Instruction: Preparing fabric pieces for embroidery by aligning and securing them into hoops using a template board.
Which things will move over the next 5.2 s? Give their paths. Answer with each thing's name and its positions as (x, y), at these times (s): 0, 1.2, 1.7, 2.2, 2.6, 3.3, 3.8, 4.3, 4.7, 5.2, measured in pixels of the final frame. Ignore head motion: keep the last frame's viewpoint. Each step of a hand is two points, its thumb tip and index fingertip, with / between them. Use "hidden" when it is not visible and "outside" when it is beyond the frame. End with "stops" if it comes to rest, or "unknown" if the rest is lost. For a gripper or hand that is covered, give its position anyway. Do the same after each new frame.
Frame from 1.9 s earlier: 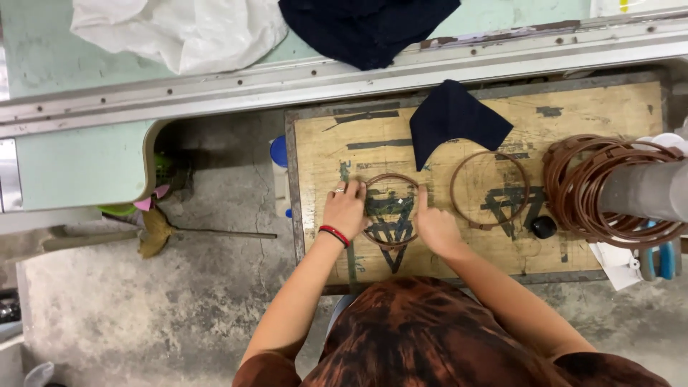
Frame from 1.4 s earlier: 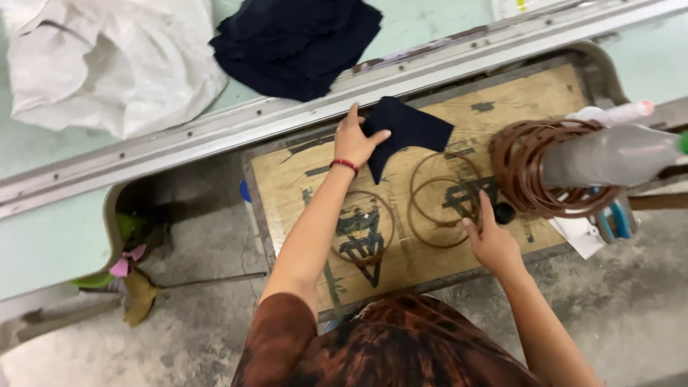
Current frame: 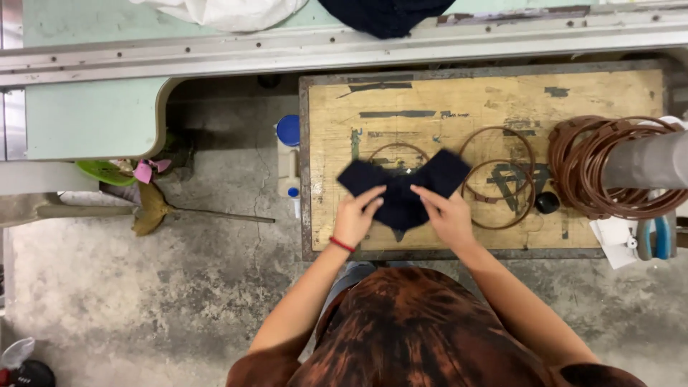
brown inner hoop ring: (496, 195) (500, 195) (427, 175) (403, 177) (399, 176) (396, 172) (396, 171) (394, 168) (394, 169) (395, 179)
left hand: (382, 201)/(388, 188) (404, 231)/(408, 208) (373, 186)/(371, 169) (366, 176)/(367, 156) (370, 169)/(370, 151) (387, 164)/(377, 144) (389, 169)/(378, 145) (384, 164)/(376, 137) (387, 163)/(381, 138) (382, 230)/(395, 212)
right hand: (425, 199)/(418, 192) (447, 206)/(475, 194) (434, 219)/(428, 213) (427, 173)/(430, 154) (424, 164)/(426, 147) (406, 166)/(416, 144) (409, 168)/(414, 147) (403, 165)/(412, 140) (402, 164)/(409, 141) (401, 232)/(397, 213)

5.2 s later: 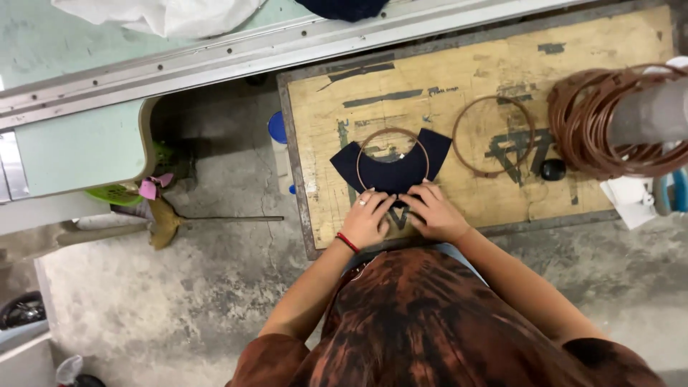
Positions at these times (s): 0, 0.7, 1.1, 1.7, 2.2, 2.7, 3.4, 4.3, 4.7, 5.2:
brown outer hoop ring: (392, 163) (394, 164) (390, 162) (524, 303) outside hidden hidden hidden hidden hidden
brown inner hoop ring: (392, 162) (394, 163) (391, 161) (526, 304) outside hidden hidden hidden hidden hidden
navy curved fabric piece: (392, 175) (395, 170) (390, 166) (511, 284) outside hidden hidden hidden hidden hidden
left hand: (386, 216)/(396, 196) (384, 218)/(400, 189) (385, 206)/(401, 194) (502, 293)/(503, 287) outside (465, 274)/(473, 252) (355, 211)/(352, 190) (367, 178)/(358, 163) (375, 183)/(357, 166) (383, 191)/(360, 153)
right hand: (406, 216)/(399, 197) (415, 196)/(410, 190) (409, 197)/(404, 183) (556, 338)/(557, 329) outside outside (596, 147)/(597, 148) (438, 170)/(424, 146) (427, 156)/(420, 132) (425, 165)/(424, 136)

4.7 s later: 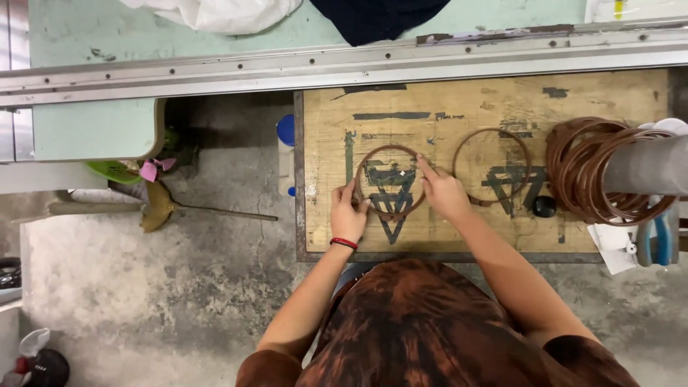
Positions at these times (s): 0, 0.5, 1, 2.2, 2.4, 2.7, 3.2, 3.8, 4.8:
brown inner hoop ring: (390, 180) (390, 182) (483, 177) (500, 182) stops
navy curved fabric piece: hidden hidden hidden hidden hidden hidden hidden (385, 101) (386, 195)
small stack of navy fabric pieces: hidden hidden hidden (386, 97) (387, 104) (389, 111) (385, 113) stops
left hand: (369, 200)/(354, 181) (375, 209)/(358, 170) (377, 42)/(375, 21) (393, 133)/(390, 127) (385, 134)/(392, 134) (387, 148)/(390, 144) (388, 151)/(385, 144) (374, 103)/(377, 99) (367, 207)/(376, 204)
right hand: (421, 182)/(417, 158) (418, 190)/(421, 162) (513, 183)/(538, 157) (466, 234)/(460, 208) (450, 237)/(448, 216) (456, 243)/(451, 224) (445, 240)/(439, 219) (447, 224)/(446, 193) (411, 205)/(392, 201)

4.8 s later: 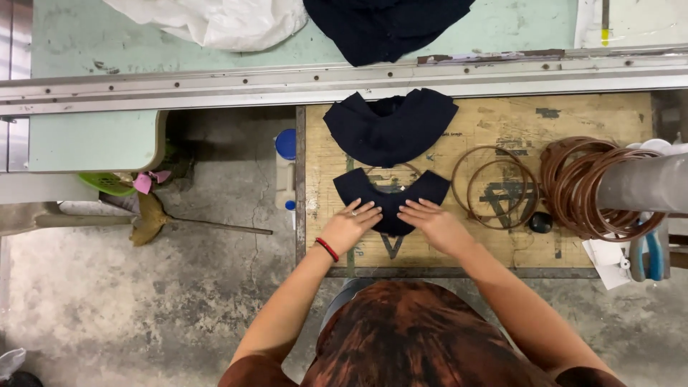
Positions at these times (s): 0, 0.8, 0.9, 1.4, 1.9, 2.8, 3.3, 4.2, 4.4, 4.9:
brown inner hoop ring: (502, 195) (502, 195) (502, 195) (502, 195) (502, 193) (395, 199) (392, 194) stops
left hand: (373, 220)/(381, 217) (383, 230)/(388, 212) (387, 220)/(390, 206) (390, 226)/(391, 203) (363, 199)/(363, 185) (355, 176)/(364, 165) (368, 169)/(375, 152) (378, 181)/(373, 161) (383, 184)/(373, 161) (384, 185)/(378, 168)
right hand: (417, 219)/(398, 215) (417, 216)/(400, 208) (417, 216)/(399, 209) (454, 218)/(458, 200) (466, 223)/(480, 212) (422, 232)/(412, 227) (414, 224)/(409, 221) (399, 182)/(411, 160) stops

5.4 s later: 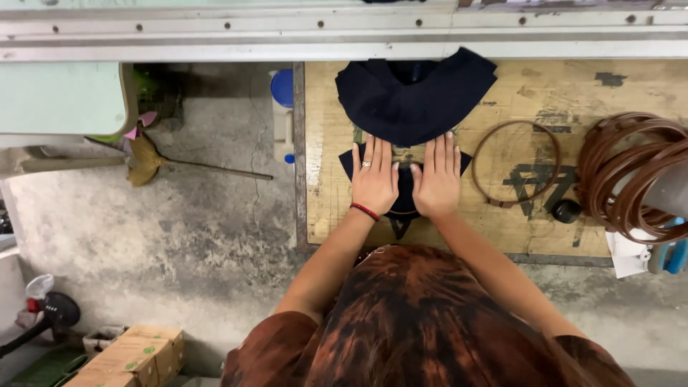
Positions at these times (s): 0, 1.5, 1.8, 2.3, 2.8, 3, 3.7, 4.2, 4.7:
brown outer hoop ring: (404, 175) (402, 186) (401, 189) (405, 184) (407, 188) (409, 191) (491, 341) outside outside
brown inner hoop ring: (404, 175) (400, 191) (400, 193) (406, 186) (407, 190) (409, 192) (496, 349) outside outside
navy curved fabric piece: (404, 190) (402, 191) (405, 197) (409, 192) (406, 194) (404, 195) (506, 337) outside outside
left hand: (397, 162)/(388, 136) (394, 213)/(393, 214) (392, 232)/(402, 207) (384, 222)/(409, 210) (384, 217)/(398, 213) (390, 212)/(391, 210) unknown
right hand: (411, 164)/(431, 136) (402, 215)/(410, 215) (423, 224)/(420, 215) (426, 213)/(423, 211) (423, 219)/(417, 213) (409, 240)/(398, 219) (464, 327)/(476, 308) outside outside

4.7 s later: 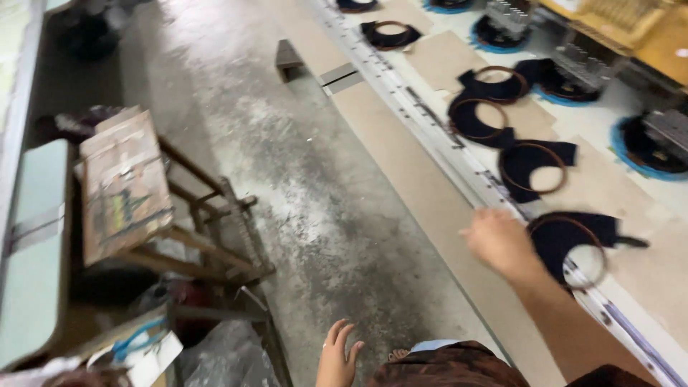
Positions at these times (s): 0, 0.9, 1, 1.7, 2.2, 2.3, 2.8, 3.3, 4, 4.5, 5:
left hand: (361, 340)/(354, 326) outside outside outside outside outside outside outside outside outside outside
right hand: (462, 233)/(482, 223) outside outside outside outside outside outside outside outside outside outside

